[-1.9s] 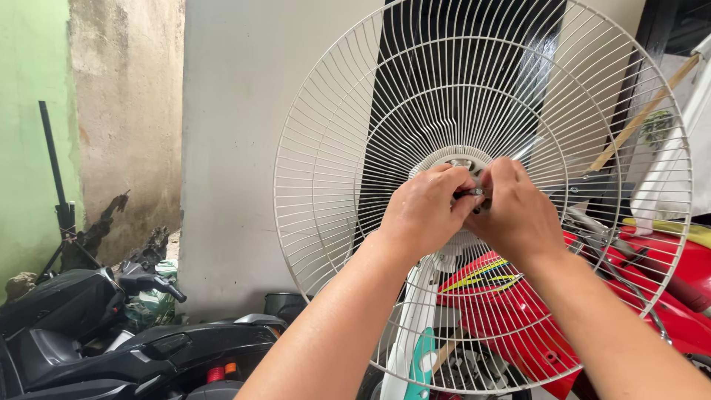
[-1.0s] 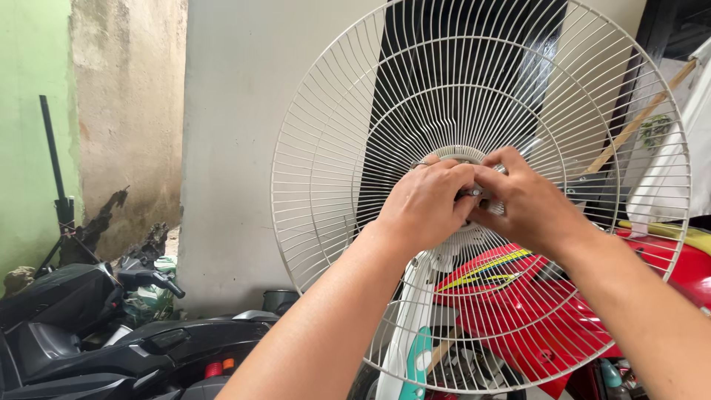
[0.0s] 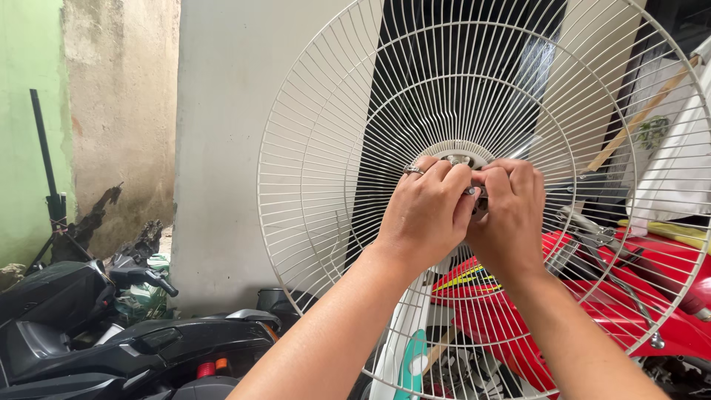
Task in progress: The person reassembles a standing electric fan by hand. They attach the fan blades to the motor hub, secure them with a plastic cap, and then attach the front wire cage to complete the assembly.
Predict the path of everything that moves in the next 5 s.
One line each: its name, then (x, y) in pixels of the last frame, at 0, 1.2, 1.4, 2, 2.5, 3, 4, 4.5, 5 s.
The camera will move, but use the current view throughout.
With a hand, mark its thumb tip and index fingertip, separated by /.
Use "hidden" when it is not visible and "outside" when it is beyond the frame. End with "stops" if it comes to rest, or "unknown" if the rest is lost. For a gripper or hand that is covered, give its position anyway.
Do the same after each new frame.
white plastic grille lock nut: (475, 196) (463, 191) (460, 190) (446, 188) (443, 188) (443, 186) (435, 185) (450, 190) (455, 189)
left hand: (470, 194)/(463, 189) (435, 294)/(416, 201) (430, 292)/(414, 205) (423, 303)/(406, 211) (422, 304)/(408, 212) (420, 308)/(407, 212) (418, 311)/(398, 217) (427, 317)/(411, 220) (433, 316)/(417, 221)
right hand: (467, 194)/(474, 176) (442, 195)/(488, 194) (435, 195)/(483, 199) (442, 217)/(435, 161) (436, 210)/(440, 162) (435, 207)/(446, 159) (436, 212)/(445, 164) (448, 218)/(465, 166) (446, 217)/(473, 171)

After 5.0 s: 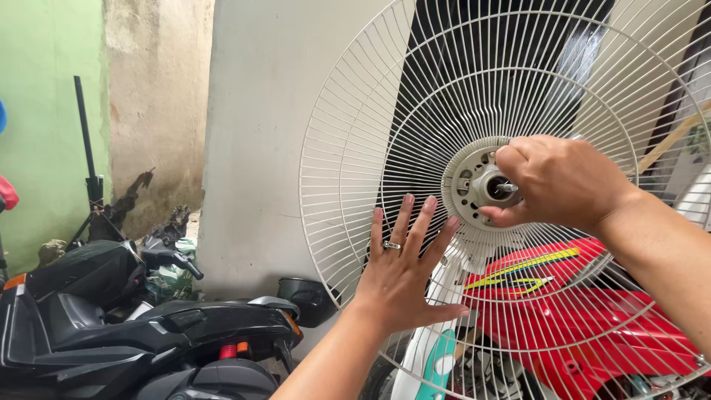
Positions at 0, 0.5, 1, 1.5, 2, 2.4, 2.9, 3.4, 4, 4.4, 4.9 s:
left hand: (464, 316)/(453, 219) (469, 320)/(455, 221) (466, 318)/(454, 218) (462, 318)/(449, 222) (470, 362)/(457, 283) (483, 394)/(466, 298) (472, 393)/(468, 348) outside outside outside outside
right hand: (482, 216)/(515, 169) (474, 207)/(523, 179) (471, 195)/(527, 180) (474, 219)/(516, 176) (498, 303)/(518, 266) (514, 361)/(517, 310) (534, 391)/(531, 353) outside outside outside outside

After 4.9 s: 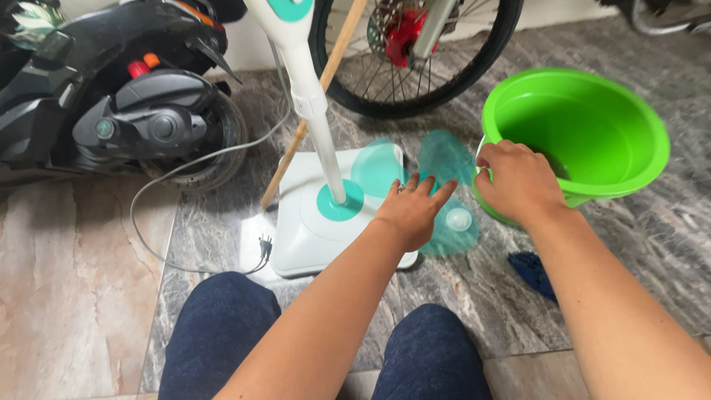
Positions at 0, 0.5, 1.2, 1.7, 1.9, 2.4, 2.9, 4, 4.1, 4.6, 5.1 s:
teal three-blade fan propeller: (428, 190) (428, 190) (428, 190) (428, 190) (428, 190) (428, 190) (423, 184) (407, 126) (402, 125) (433, 129) (444, 85)
small white plastic blade cap: (458, 219) (458, 219) (458, 219) (458, 219) (460, 216) (456, 231) (478, 282) (478, 282) (478, 282) hidden hidden
left hand: (421, 216)/(452, 179) (426, 233)/(429, 212) (420, 254)/(422, 237) (411, 256)/(414, 241) (405, 261)/(407, 248) (399, 260)/(411, 245) (399, 268)/(404, 252) (396, 143)/(376, 114) (384, 137)/(370, 109) (361, 128)/(374, 112) (339, 104)/(355, 89)
right hand: (484, 175)/(485, 166) (472, 210)/(472, 200) (472, 241)/(470, 224) (460, 245)/(456, 227) (458, 245)/(453, 227) (455, 246)/(454, 228) (457, 235)/(480, 230) (447, 203)/(442, 209) (431, 210)/(431, 215) (440, 151)/(483, 153) (443, 143)/(453, 149)

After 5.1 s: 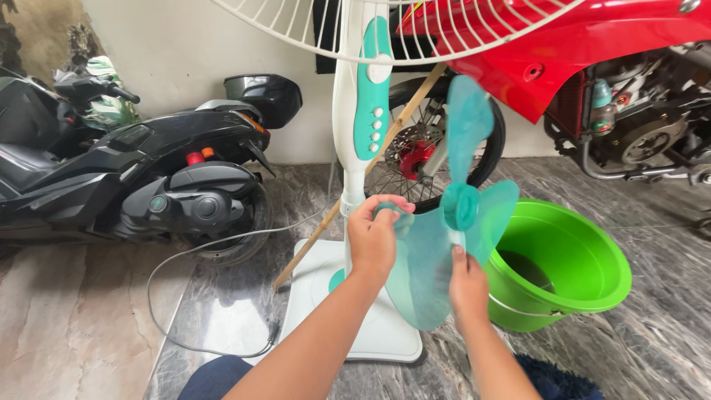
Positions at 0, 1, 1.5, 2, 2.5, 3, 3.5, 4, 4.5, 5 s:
teal three-blade fan propeller: (460, 207) (536, 187) (560, 164) (562, 163) (606, 234) (678, 218) (626, 73) (548, 7) outside outside
left hand: (390, 216)/(403, 207) (540, 187)/(529, 191) (568, 164)/(542, 173) (563, 158)/(544, 152) (601, 237)/(590, 217) (699, 234)/(698, 186) (644, 69)/(639, 46) outside outside outside
right hand: (457, 249)/(463, 254) (593, 220)/(596, 216) (573, 199)/(630, 168) (704, 179)/outside (578, 263)/(627, 212) (619, 248)/outside (578, 134)/outside (507, 62)/outside outside outside

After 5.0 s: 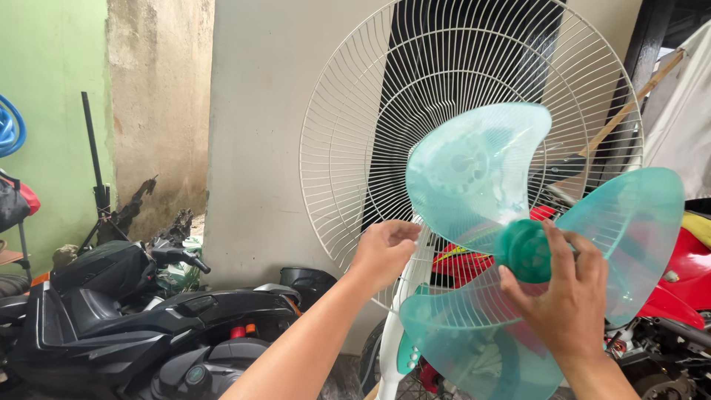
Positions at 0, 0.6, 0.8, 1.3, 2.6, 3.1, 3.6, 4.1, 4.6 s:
teal three-blade fan propeller: (527, 250) (527, 211) (514, 194) (522, 156) (482, 160) (479, 156) (475, 159) (471, 158) (467, 154)
left hand: (411, 243)/(419, 229) (400, 237)/(422, 199) (398, 238)/(421, 195) (396, 224)/(411, 190) (444, 196)/(446, 156) (450, 178)/(466, 156) (449, 185)/(465, 161) (437, 183)/(451, 161) (433, 203)/(432, 167)
right hand: (503, 271)/(547, 222) (504, 236)/(545, 185) (496, 221)/(535, 171) (509, 186)/(540, 137) (472, 194)/(503, 147) (472, 194)/(497, 144) (467, 195)/(490, 139) (463, 194)/(489, 142) (459, 187)/(481, 126)

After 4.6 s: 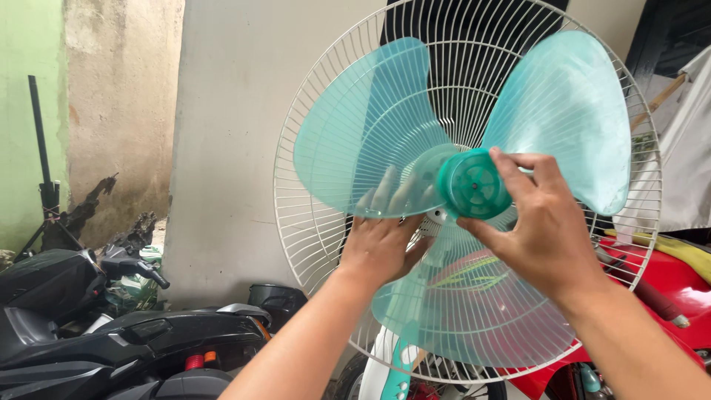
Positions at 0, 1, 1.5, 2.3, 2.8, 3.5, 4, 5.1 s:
left hand: (428, 237)/(429, 195) (384, 292)/(397, 238) (297, 223)/(264, 168) (301, 234)/(302, 179) (302, 236)/(301, 180) (299, 230)/(288, 182) (357, 219)/(353, 154) (466, 185)/(470, 178)
right hand: (463, 225)/(496, 151) (445, 217)/(491, 151) (444, 217)/(494, 149) (436, 212)/(480, 152) (442, 216)/(478, 150) (444, 220)/(496, 151) (448, 224)/(514, 153) (457, 225)/(504, 162)

